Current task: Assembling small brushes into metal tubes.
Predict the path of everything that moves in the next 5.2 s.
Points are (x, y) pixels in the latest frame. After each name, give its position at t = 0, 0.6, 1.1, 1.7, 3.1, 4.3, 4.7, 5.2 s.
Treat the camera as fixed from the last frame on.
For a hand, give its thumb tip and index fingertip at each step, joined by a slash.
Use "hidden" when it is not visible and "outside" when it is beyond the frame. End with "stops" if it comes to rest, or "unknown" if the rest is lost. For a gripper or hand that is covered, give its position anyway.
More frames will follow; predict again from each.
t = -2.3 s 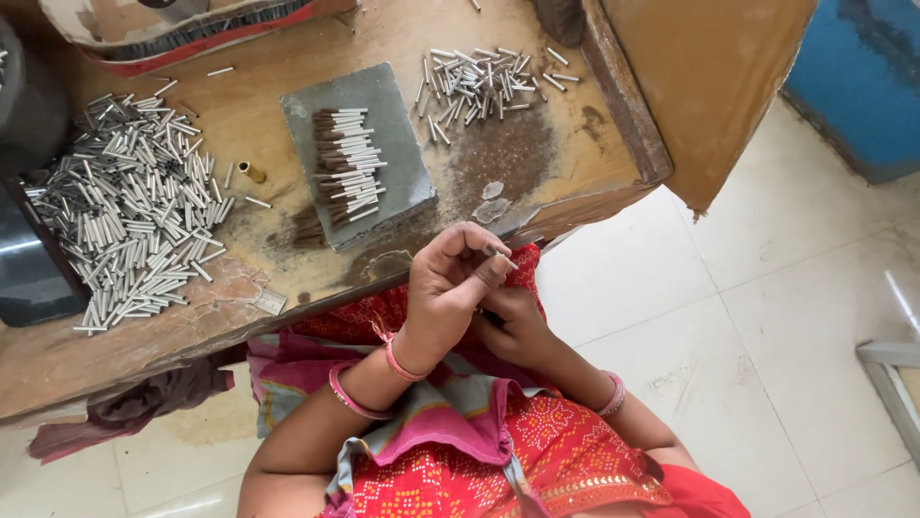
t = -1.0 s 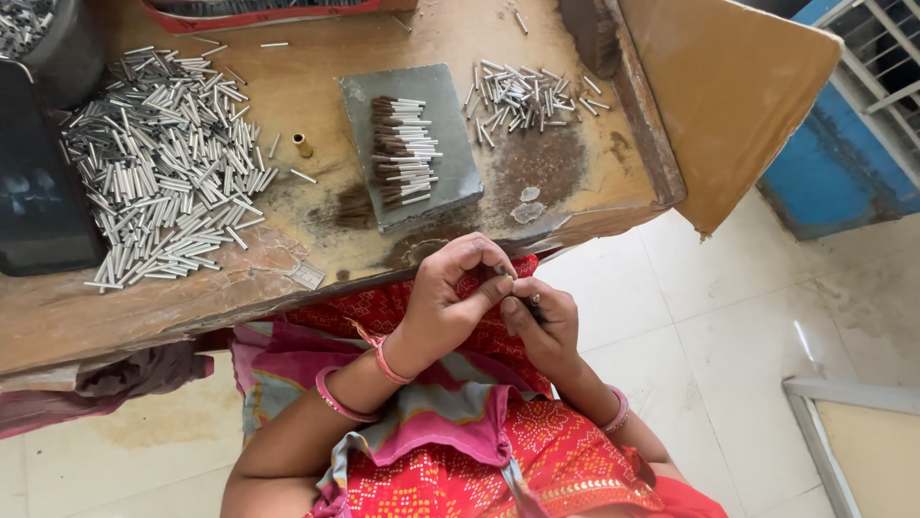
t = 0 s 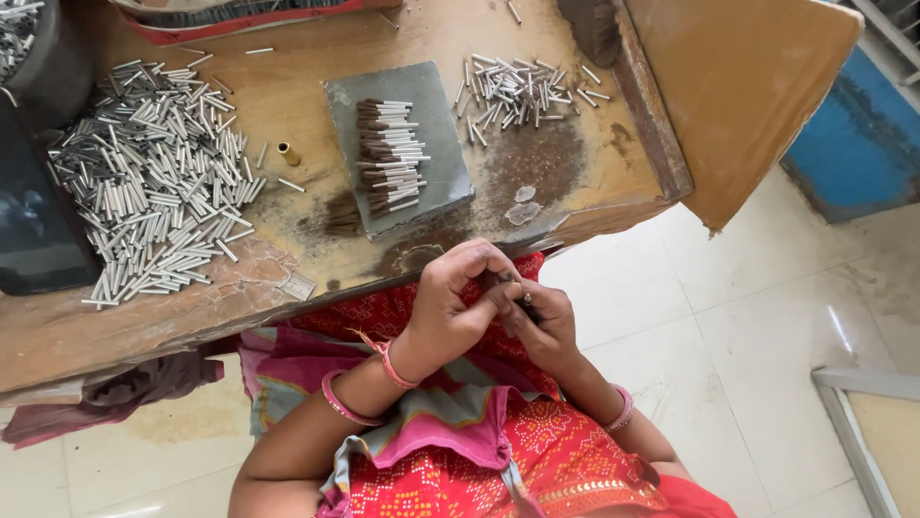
dark brown bristle bundle: (529, 308) (531, 308) (545, 300) (555, 302) (557, 307) (545, 88) (576, 148) (585, 157)
small silver metal tube: (503, 281) (511, 286) (525, 274) (531, 283) (527, 285) hidden hidden hidden
small silver metal tube: hidden hidden hidden hidden hidden hidden (547, 136) (560, 164)
left hand: (512, 288)/(505, 280) (525, 285)/(518, 275) (531, 275)/(530, 269) (527, 283)/(531, 277) (524, 298)/(511, 290) (402, 112)/(398, 108) (534, 168)/(533, 162) (548, 211)/(557, 192)
right hand: (508, 302)/(500, 300) (511, 300)/(498, 282) (527, 298)/(519, 286) (532, 292)/(525, 284) (529, 293)/(527, 290) (550, 97)/(560, 90) (560, 152)/(564, 135) (558, 173)/(571, 151)

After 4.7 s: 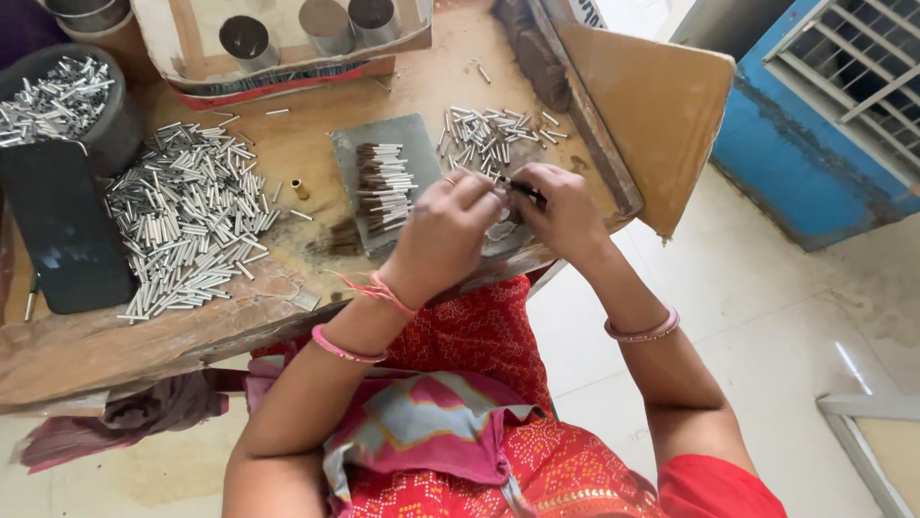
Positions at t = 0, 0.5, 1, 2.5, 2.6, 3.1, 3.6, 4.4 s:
dark brown bristle bundle: (528, 193) (537, 200) (526, 197) (526, 280) (525, 285) (519, 294) (507, 212) (477, 263)
small silver metal tube: (502, 186) (514, 207) (504, 191) (495, 269) (490, 274) (485, 280) (409, 213) hidden
small silver metal tube: hidden hidden hidden hidden hidden hidden (495, 208) (457, 254)
left hand: (488, 209)/(487, 205) (507, 245)/(512, 228) (500, 220)/(501, 208) (486, 279)/(496, 267) (476, 276)/(479, 265) (479, 283)/(473, 272) (406, 219)/(401, 210) (440, 242)/(440, 240)
right hand: (514, 198)/(516, 184) (516, 215)/(524, 196) (509, 214)/(508, 180) (498, 275)/(502, 268) (496, 280)/(504, 276) (491, 284)/(498, 281) (509, 216)/(517, 210) (488, 269)/(465, 242)

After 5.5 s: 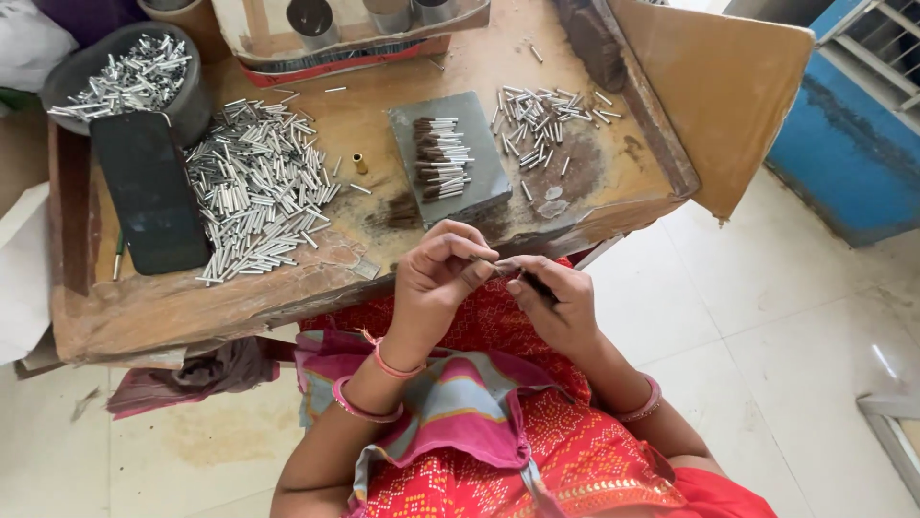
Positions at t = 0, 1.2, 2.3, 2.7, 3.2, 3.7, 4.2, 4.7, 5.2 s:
dark brown bristle bundle: (539, 288) (533, 188) (497, 250) (505, 268) (534, 296) (541, 293) (562, 170) (547, 249) (528, 271)
small silver metal tube: (505, 266) (449, 170) hidden hidden hidden hidden hidden hidden hidden
small silver metal tube: hidden (517, 179) (484, 243) (476, 244) (500, 273) (505, 279) (431, 176) hidden hidden
left hand: (485, 262)/(486, 256) (439, 178)/(437, 165) (474, 228)/(470, 226) (464, 237)/(459, 232) (483, 266)/(484, 262) (495, 281)/(490, 271) (432, 197)/(429, 184) (492, 236)/(480, 218) (476, 236)/(476, 235)
right hand: (514, 280)/(507, 262) (528, 186)/(538, 184) (511, 250)/(492, 222) (499, 262)/(484, 228) (502, 279)/(511, 281) (508, 287)/(514, 285) (547, 167)/(565, 162) (520, 242)/(525, 236) (516, 260)/(506, 240)

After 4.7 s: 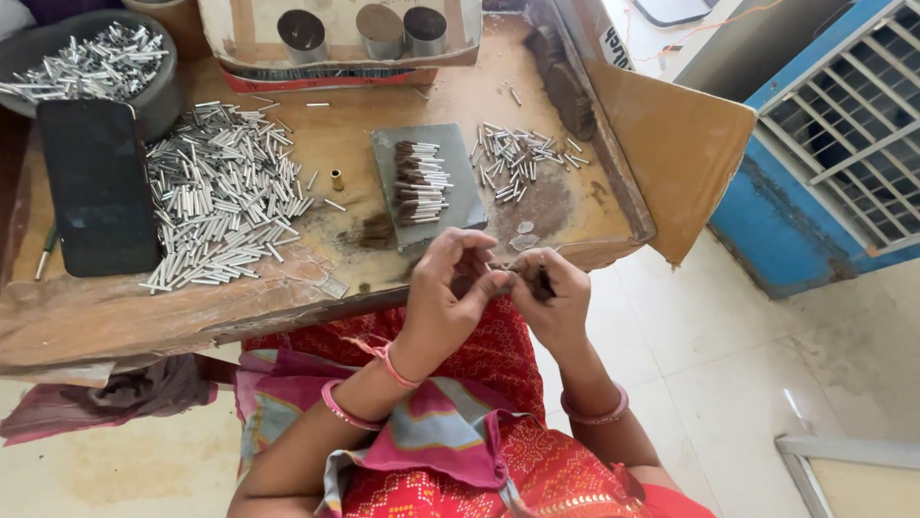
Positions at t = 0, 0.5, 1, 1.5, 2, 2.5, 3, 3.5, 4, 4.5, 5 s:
dark brown bristle bundle: (542, 283) (525, 303) (537, 313) (539, 318) (536, 322) (536, 326) (526, 331) (516, 340) stops
small silver metal tube: (500, 268) (496, 278) (502, 278) (508, 284) (528, 289) (534, 297) (532, 299) (532, 306) (533, 300) (530, 304) (531, 308)
left hand: (496, 268)/(488, 250) (481, 266)/(481, 265) (487, 277)/(488, 270) (497, 283)/(498, 274) (519, 288)/(521, 282) (529, 296)/(532, 286) (526, 297)/(530, 287) (530, 301)/(533, 290) (531, 293)/(533, 284) (526, 297)/(532, 289) (528, 299)/(534, 291)
right hand: (516, 275)/(522, 270) (515, 292)/(506, 271) (519, 297)/(510, 283) (515, 304)/(515, 288) (513, 311)/(513, 295) (518, 318)/(514, 306) (512, 326)/(507, 311) (505, 338)/(506, 328) (510, 330)/(505, 314) (507, 330)/(506, 324) (509, 342)/(503, 328)

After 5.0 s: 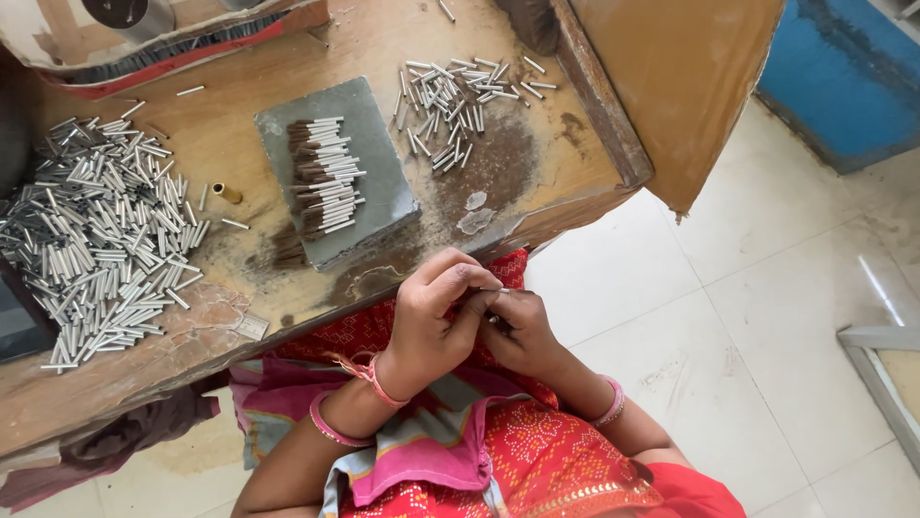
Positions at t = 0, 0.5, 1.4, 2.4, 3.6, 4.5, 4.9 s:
dark brown bristle bundle: (500, 324) (500, 324) (514, 320) (529, 311) (502, 316) (490, 299) (517, 286)
small silver metal tube: (500, 291) (510, 295) (511, 283) (495, 303) (466, 289) (464, 277) (495, 267)
left hand: (487, 292)/(490, 285) (500, 297)/(503, 286) (502, 286)/(510, 274) (489, 310)/(483, 303) (452, 280)/(446, 275) (467, 287)/(458, 285) (499, 277)/(488, 271)
right hand: (487, 323)/(477, 309) (483, 324)/(479, 317) (491, 314)/(484, 298) (503, 308)/(496, 305) (482, 292)/(474, 260) (483, 293)/(475, 265) (505, 283)/(496, 269)

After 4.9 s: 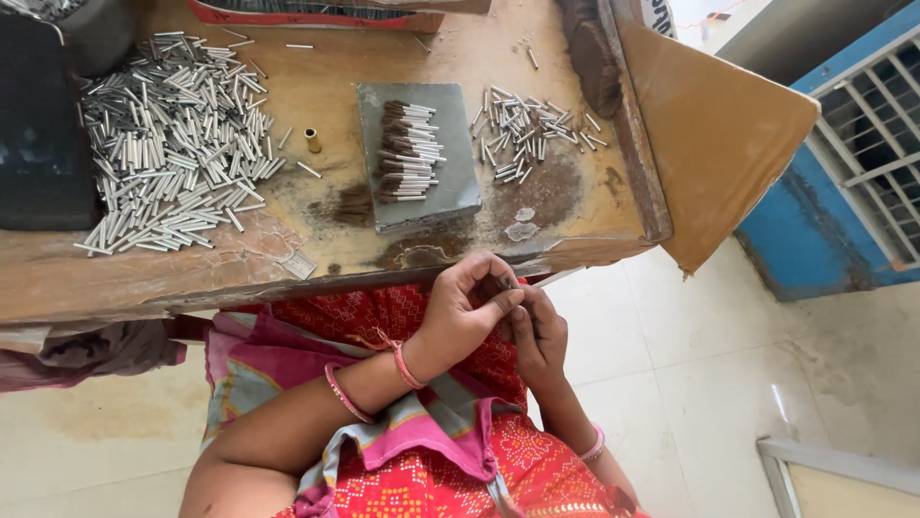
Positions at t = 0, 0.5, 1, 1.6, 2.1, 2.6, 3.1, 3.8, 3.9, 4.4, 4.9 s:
dark brown bristle bundle: (526, 309) (534, 312) (536, 325) (503, 339) (491, 343) (494, 340) (507, 337) (520, 327) (521, 326) (519, 330) (514, 333)
small silver metal tube: (515, 286) (523, 292) (527, 303) (475, 316) (465, 320) (470, 315) (491, 314) (512, 305) (512, 304) (510, 309) (507, 315)
left hand: (520, 294)/(512, 287) (524, 292)/(523, 288) (516, 310)/(530, 300) (466, 308)/(460, 306) (458, 323)/(449, 314) (464, 317)/(461, 308) (491, 309)/(489, 306) (515, 299)/(513, 297) (514, 299)/(512, 298) (512, 301)/(508, 302) (509, 306)/(506, 305)
right hand: (517, 304)/(510, 290) (527, 310)/(522, 290) (511, 311)/(506, 307) (478, 324)/(484, 322) (465, 328)/(466, 322) (469, 326)/(472, 321) (480, 326)/(487, 322) (497, 318)/(499, 314) (498, 317)/(499, 313) (496, 320)/(500, 327) (493, 325)/(499, 335)

